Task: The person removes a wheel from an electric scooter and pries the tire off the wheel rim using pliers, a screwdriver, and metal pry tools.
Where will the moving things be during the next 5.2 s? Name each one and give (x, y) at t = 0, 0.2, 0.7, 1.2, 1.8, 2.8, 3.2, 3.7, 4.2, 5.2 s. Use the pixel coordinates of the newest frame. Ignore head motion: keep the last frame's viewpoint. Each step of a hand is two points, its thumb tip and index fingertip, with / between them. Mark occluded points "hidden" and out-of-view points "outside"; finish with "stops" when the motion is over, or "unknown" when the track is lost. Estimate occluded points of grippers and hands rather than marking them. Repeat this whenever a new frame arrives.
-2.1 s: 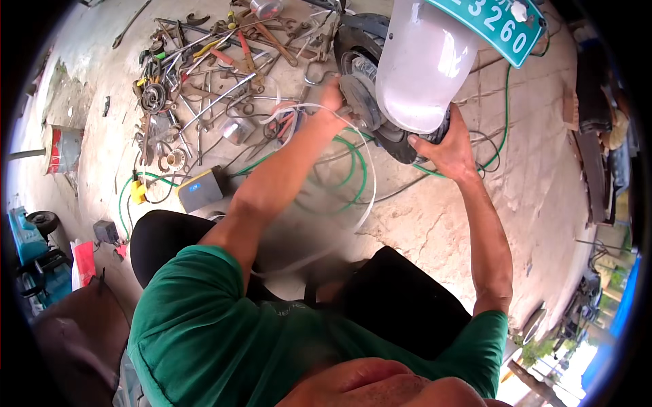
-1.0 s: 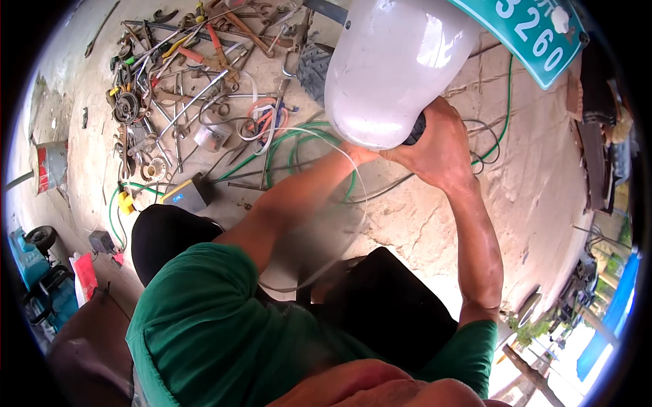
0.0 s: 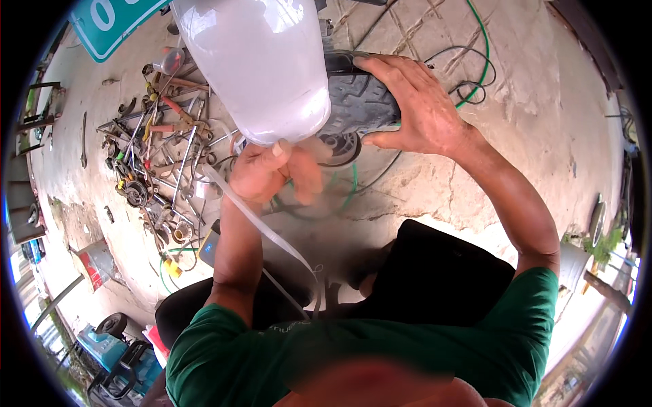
scooter wheel with black tire: (346, 100) (340, 95) (355, 87) (370, 78) (362, 86) (354, 83) (358, 85) (359, 86) (369, 88) (360, 85)
left hand: (274, 138)/(317, 149) (247, 132)/(293, 122) (231, 121)/(267, 102) (258, 131)/(288, 114) (250, 85)/(256, 73) outside outside outside outside (166, 72)/(165, 63)
right hand: (375, 130)/(362, 62) (379, 116)/(364, 58) (417, 72)/(406, 37) (435, 51)/(411, 18) (429, 63)/(407, 23) (418, 59)/(402, 24) (419, 69)/(408, 38) (420, 66)/(408, 35) (428, 75)/(418, 46) (430, 78)/(410, 46)

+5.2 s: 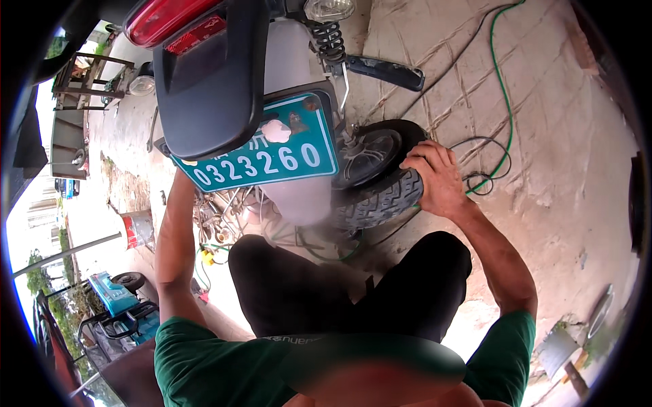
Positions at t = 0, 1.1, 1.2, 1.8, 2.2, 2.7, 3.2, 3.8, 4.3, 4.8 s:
left hand: (236, 140)/(235, 128) (219, 57)/(225, 45) (214, 58)/(224, 46) (217, 53)/(231, 42) (224, 64)/(224, 54) (225, 63)/(225, 52) (222, 60)/(223, 52) (222, 62)/(222, 54) (217, 65)/(223, 54) (219, 88)/(215, 77)
right hand: (423, 185)/(406, 164) (340, 49)/(330, 47) (332, 45)/(323, 43) (314, 43)/(303, 46) (329, 35)/(320, 45) (318, 41)/(307, 50) (312, 54)/(302, 62) (317, 56)/(305, 64) (316, 52)/(306, 60) (311, 55)/(301, 59)

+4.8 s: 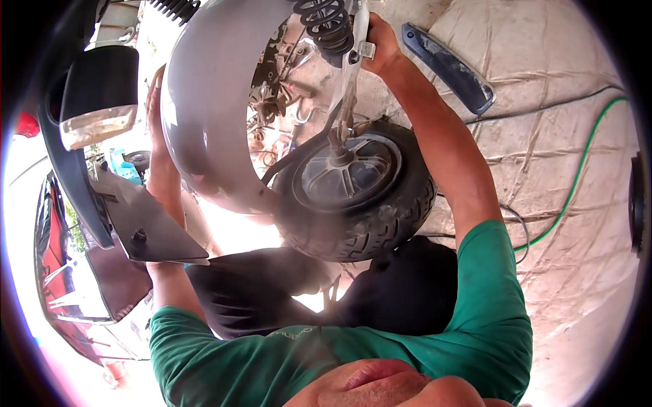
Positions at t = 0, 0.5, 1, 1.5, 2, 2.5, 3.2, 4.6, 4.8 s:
scooter wheel with black tire: (354, 189) (354, 189) (358, 189) (375, 182) (361, 163) (361, 164) (359, 173) (364, 165) (343, 188)
left hand: (162, 86)/(182, 52) (258, 185)/(267, 177) (270, 153)/(289, 144) (314, 191)/(340, 182) (385, 215)/(380, 189) (297, 215)/(289, 191) (327, 224)/(299, 198) (349, 227)/(323, 195) (322, 242)/(320, 207)
right hand: (359, 14)/(341, 16) (357, 8)/(340, 18) (430, 133)/(412, 130) (429, 72)/(415, 91) (380, 36)/(372, 55) (387, 50)/(375, 52) (393, 46)/(381, 51) (388, 200)/(391, 190) (413, 177)/(417, 159)

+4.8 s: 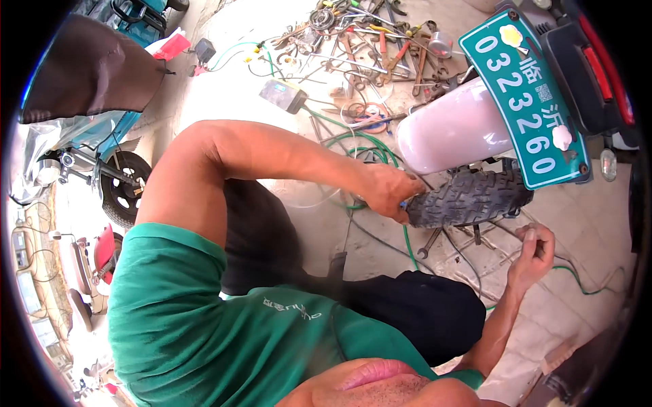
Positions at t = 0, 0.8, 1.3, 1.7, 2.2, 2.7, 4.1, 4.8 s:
scooter wheel with black tire: (469, 198) (467, 246) (465, 239) (456, 236) (462, 203) (488, 223) (481, 223) (477, 215)
yellow and black handled pliers: (375, 27) (375, 27) (402, 39) (388, 28) (359, 9) (421, 242) (437, 256) (429, 248)
left hand: (403, 219)/(415, 191) (386, 42)/(383, 37) (386, 50)/(393, 49) (387, 26)/(386, 32) (355, 14)/(358, 12) (374, 231)/(386, 237) (458, 223)/(489, 192) (455, 215)/(484, 169)
right hand: (521, 227)/(525, 221) (534, 225)/(540, 215) (530, 242)/(538, 233) (527, 223)/(537, 213) (517, 178)/(520, 168) (439, 283)/(426, 260) (406, 250)/(425, 226) (408, 234)/(403, 230)

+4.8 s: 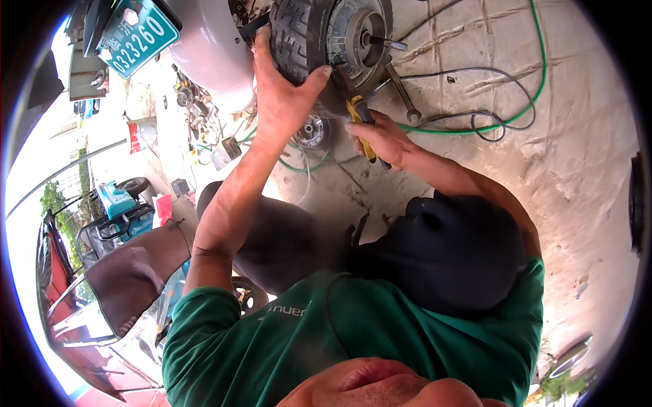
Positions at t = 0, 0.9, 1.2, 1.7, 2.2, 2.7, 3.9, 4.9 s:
yellow and black handled pliers: (360, 115) (349, 121) (345, 120) (350, 119) (348, 119) (348, 122) (374, 78) (364, 120)
left hand: (322, 71)/(266, 30) (320, 68)/(252, 43) (310, 108)/(266, 88) (336, 111)/(372, 119) (355, 107)/(373, 114) (362, 113)/(370, 120) (321, 81)/(264, 47) (311, 84)/(260, 51)
right hand: (349, 126)/(352, 126) (349, 133)/(322, 139) (347, 133)/(322, 140) (351, 126)/(330, 133) (359, 120)/(341, 144) (350, 135)/(334, 153) (415, 87)/(395, 55) (383, 145)/(354, 144)

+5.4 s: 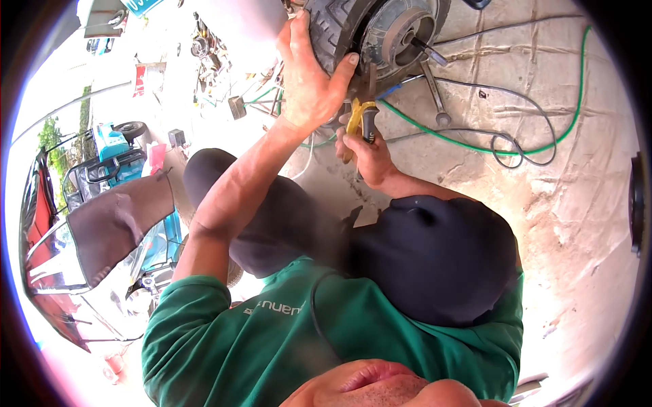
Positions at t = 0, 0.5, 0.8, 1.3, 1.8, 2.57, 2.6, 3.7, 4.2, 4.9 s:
scooter wheel with black tire: (377, 37) (371, 36) (371, 34) (375, 33) (376, 32) (385, 27) (383, 26) (360, 41) stops
yellow and black handled pliers: (363, 114) (369, 111) (399, 121) (392, 114) (393, 107) (342, 110) (342, 108) (339, 107) (351, 112) (351, 109)
left hand: (352, 59)/(298, 15) (351, 54)/(296, 10) (348, 51)/(295, 6) (350, 53)/(300, 5) (352, 56)/(303, 7) (336, 57)/(294, 11) (335, 56)/(294, 10) (323, 106)/(338, 119) (364, 102)/(372, 118) (368, 110)/(366, 115)
right hand: (344, 136)/(342, 121) (358, 133)/(354, 115) (394, 147)/(377, 131) (391, 127)/(365, 132) (389, 89)/(363, 117) (343, 116)/(321, 107) (344, 118)/(322, 107) (338, 114)/(315, 107) (320, 151)/(370, 147) (326, 130)/(349, 119)

